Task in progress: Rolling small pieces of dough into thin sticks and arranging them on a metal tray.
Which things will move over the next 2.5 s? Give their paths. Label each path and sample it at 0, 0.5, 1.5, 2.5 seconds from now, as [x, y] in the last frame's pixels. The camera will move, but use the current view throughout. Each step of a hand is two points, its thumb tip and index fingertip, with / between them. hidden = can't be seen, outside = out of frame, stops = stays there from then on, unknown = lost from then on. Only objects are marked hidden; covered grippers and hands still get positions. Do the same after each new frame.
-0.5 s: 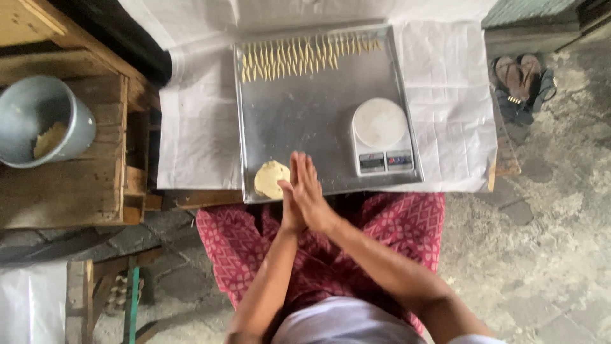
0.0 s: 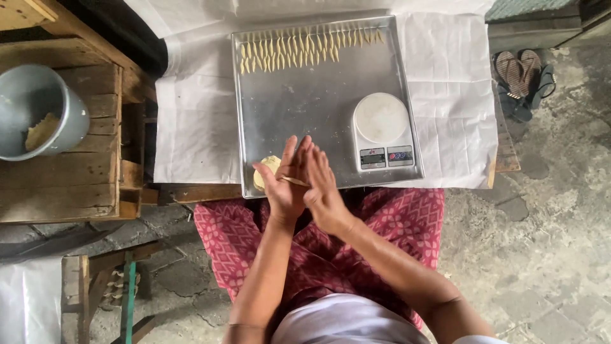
left hand: [253, 167]/[294, 136] [263, 174]/[284, 146] [257, 171]/[293, 140] [262, 170]/[289, 153]
right hand: [307, 190]/[307, 151] [286, 229]/[292, 183] [293, 219]/[302, 178] [309, 190]/[309, 187]

